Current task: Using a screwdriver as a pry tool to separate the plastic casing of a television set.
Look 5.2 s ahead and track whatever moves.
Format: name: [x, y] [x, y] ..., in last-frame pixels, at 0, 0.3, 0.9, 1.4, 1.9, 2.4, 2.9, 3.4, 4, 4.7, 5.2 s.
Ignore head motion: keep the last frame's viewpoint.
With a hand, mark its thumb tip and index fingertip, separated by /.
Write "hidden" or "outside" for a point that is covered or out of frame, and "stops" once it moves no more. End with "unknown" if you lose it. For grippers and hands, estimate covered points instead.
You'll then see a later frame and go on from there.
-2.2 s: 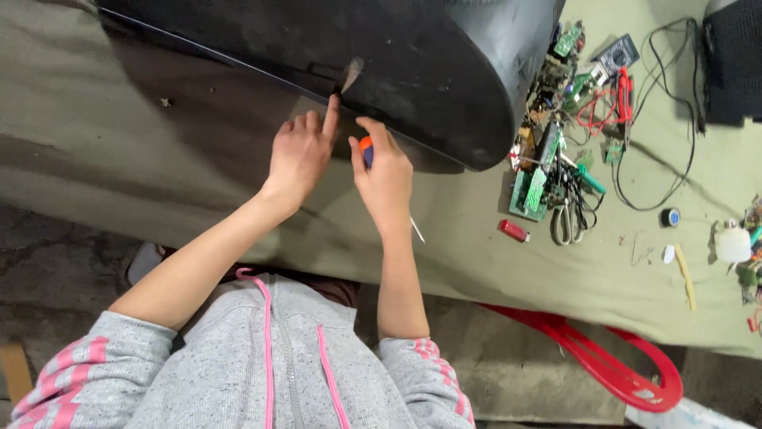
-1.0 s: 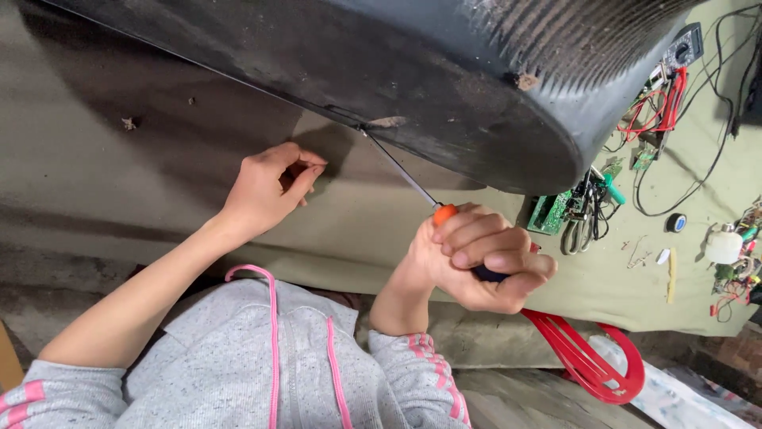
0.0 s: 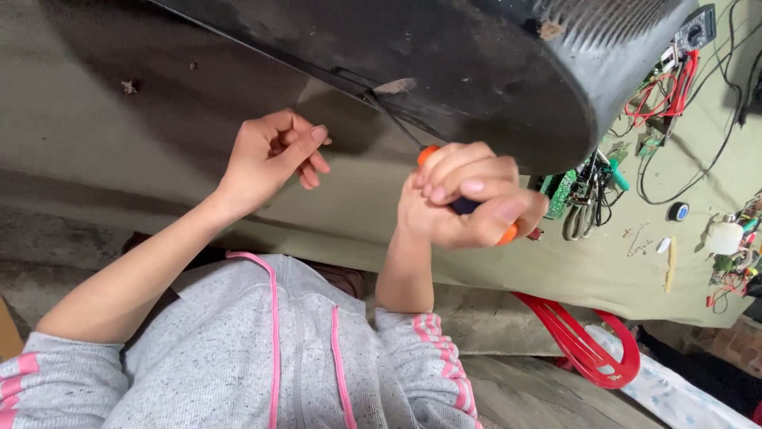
orange and blue screwdriver: [438, 169] [449, 181] [427, 133] [435, 119] [414, 99] [401, 110] [413, 109] [437, 92] [402, 120] [409, 108] [432, 85]
left hand: [320, 135]/[322, 146] [320, 134]/[322, 145] [390, 136]/[406, 99] [404, 136]/[408, 111] [402, 127]/[409, 86] [399, 135]/[423, 82] [399, 130]/[422, 76] [396, 115]/[399, 86] [401, 129]/[401, 110] [412, 122]/[415, 105] [407, 110]/[422, 89]
right hand: [502, 192]/[481, 195] [480, 155]/[455, 161] [427, 96]/[441, 109] [403, 90]/[451, 104] [384, 101]/[420, 102] [391, 111]/[423, 106] [429, 100]/[438, 111] [391, 88]/[455, 94] [455, 53]/[473, 45] [423, 74]/[437, 78] [419, 67]/[444, 51]

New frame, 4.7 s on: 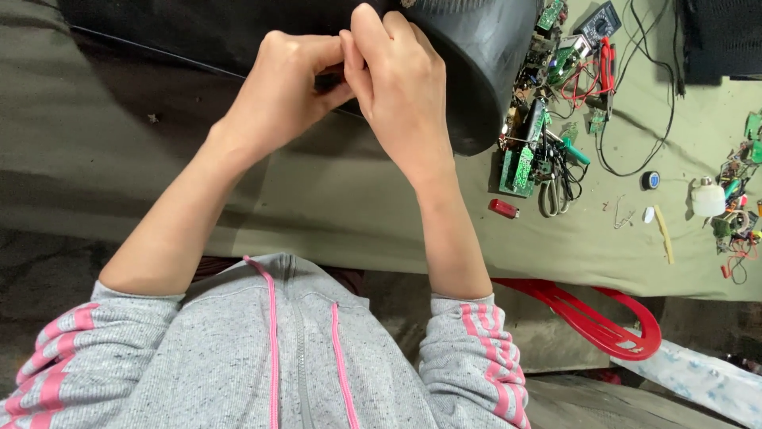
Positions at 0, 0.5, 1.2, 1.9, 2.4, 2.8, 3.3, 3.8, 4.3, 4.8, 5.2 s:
orange and blue screwdriver: [348, 69] [364, 47] [368, 45] [361, 60] [361, 61] [354, 63] [340, 61] [356, 54] [344, 53] [350, 61] [360, 58]
left hand: [356, 86]/[353, 68] [351, 78]/[357, 53] [359, 64]/[346, 52] [352, 82]/[348, 52] [367, 76]/[348, 47] unknown
right hand: [351, 35]/[361, 35] [347, 31]/[363, 13] [341, 53]/[370, 46] [370, 73]/[372, 56] [365, 47]/[392, 48] [364, 52]/[388, 47] [342, 55]/[360, 45] [331, 53]/[364, 66] [332, 60]/[354, 49] [363, 68]/[360, 41] [374, 70]/[367, 39]

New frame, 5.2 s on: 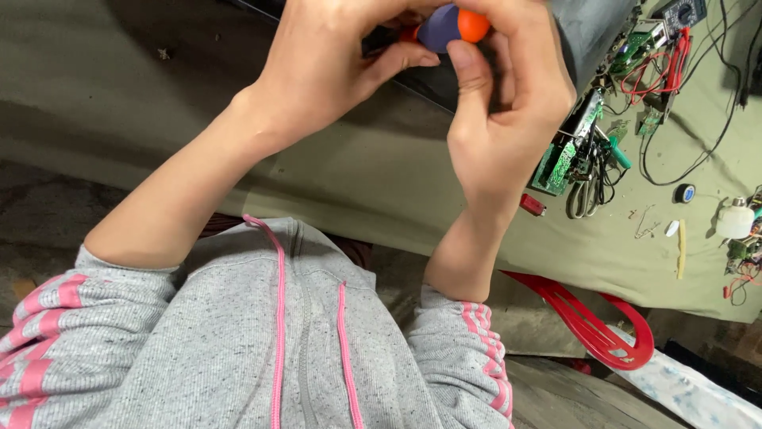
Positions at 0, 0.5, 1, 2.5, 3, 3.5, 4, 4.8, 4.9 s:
left hand: [424, 61]/[436, 4] [416, 62]/[436, 12] [418, 58]/[429, 12] [424, 48]/[424, 13] [417, 60]/[425, 22] [421, 57]/[421, 29] [428, 60]/[431, 22] [415, 62]/[430, 23] [418, 66]/[427, 27]
right hand: [454, 47]/[461, 5] [438, 8]/[484, 37] [430, 34]/[470, 20] [424, 26]/outside [436, 33]/outside [429, 19]/[477, 19] [433, 31]/outside [409, 33]/[480, 5] [417, 35]/[475, 18]

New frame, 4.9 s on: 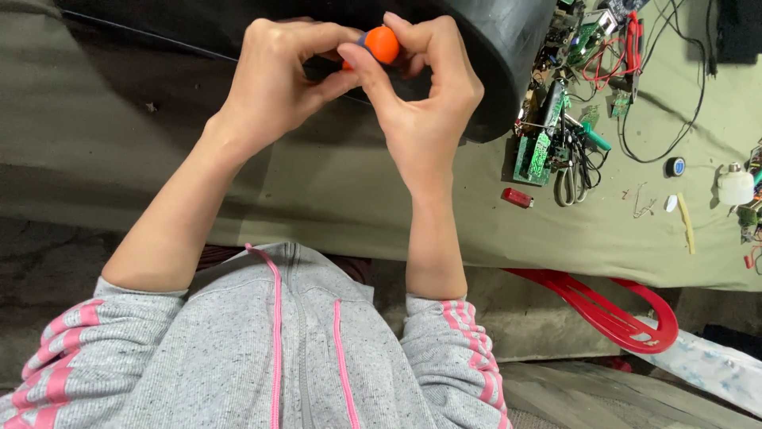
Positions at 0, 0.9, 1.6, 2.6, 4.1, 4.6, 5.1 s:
orange and blue screwdriver: [367, 45] [358, 40] [360, 41] [356, 31] [356, 35] [361, 29] [360, 38]
left hand: [360, 75]/[359, 41] [333, 74]/[359, 49] [353, 74]/[354, 40] [360, 65]/[333, 41] [342, 63]/[349, 26] [352, 63]/[350, 30] [355, 67]/[352, 30]
right hand: [343, 48]/[385, 26] [344, 55]/[361, 0] [353, 56]/[378, 16] [345, 45]/[378, 33] [367, 48]/[379, 9] [341, 33]/[390, 20] [376, 52]/[384, 12]

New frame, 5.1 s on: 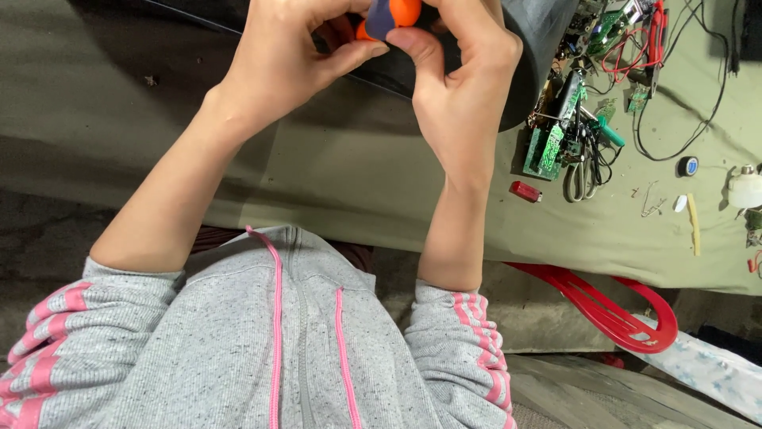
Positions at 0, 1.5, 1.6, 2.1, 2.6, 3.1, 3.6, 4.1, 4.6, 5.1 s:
orange and blue screwdriver: [381, 18] [376, 14] [377, 15] [354, 16] [352, 14] [356, 9] [352, 14] [356, 9] [351, 13] [372, 19]
left hand: [373, 51]/[373, 9] [373, 55]/[371, 21] [371, 55]/[371, 14] [364, 43]/[353, 21] [364, 46]/[365, 11] [359, 45]/[361, 25] [368, 57]/[360, 32] [373, 53]/[364, 31] [370, 51]/[365, 29] [359, 46]/[361, 14]
right hand: [398, 32]/outside [352, 17]/outside [358, 17]/[410, 0] [352, 26]/outside [350, 13]/[387, 4] [334, 6]/outside [356, 20]/outside [346, 21]/outside [335, 7]/outside [401, 32]/outside

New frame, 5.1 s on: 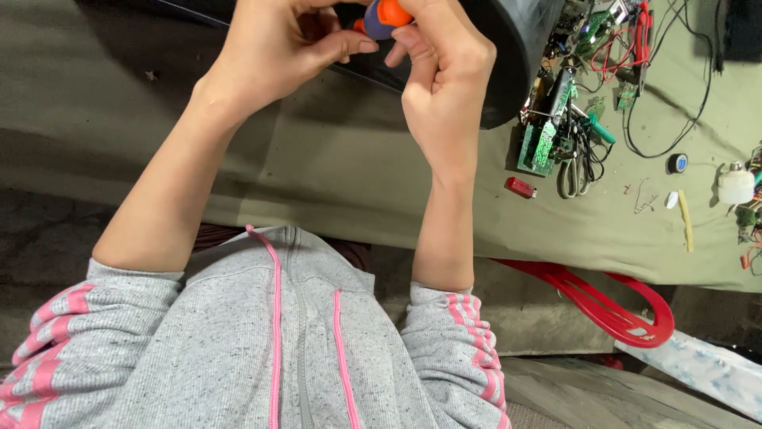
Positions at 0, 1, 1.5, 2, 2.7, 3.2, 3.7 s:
orange and blue screwdriver: [377, 19] [368, 27] [387, 28] [479, 108] [428, 128] [403, 129] [347, 77]
left hand: [362, 46]/[365, 14] [357, 46]/[364, 33] [288, 34]/[292, 35] [290, 117]/[293, 94] [323, 135]/[331, 105] [278, 116]/[282, 103] [288, 107]/[312, 84]
right hand: [406, 32]/outside [391, 35]/[393, 0] [379, 38]/outside [548, 115]/[549, 59] [467, 109]/[451, 120] [482, 154]/[444, 154] [411, 103]/[391, 108]

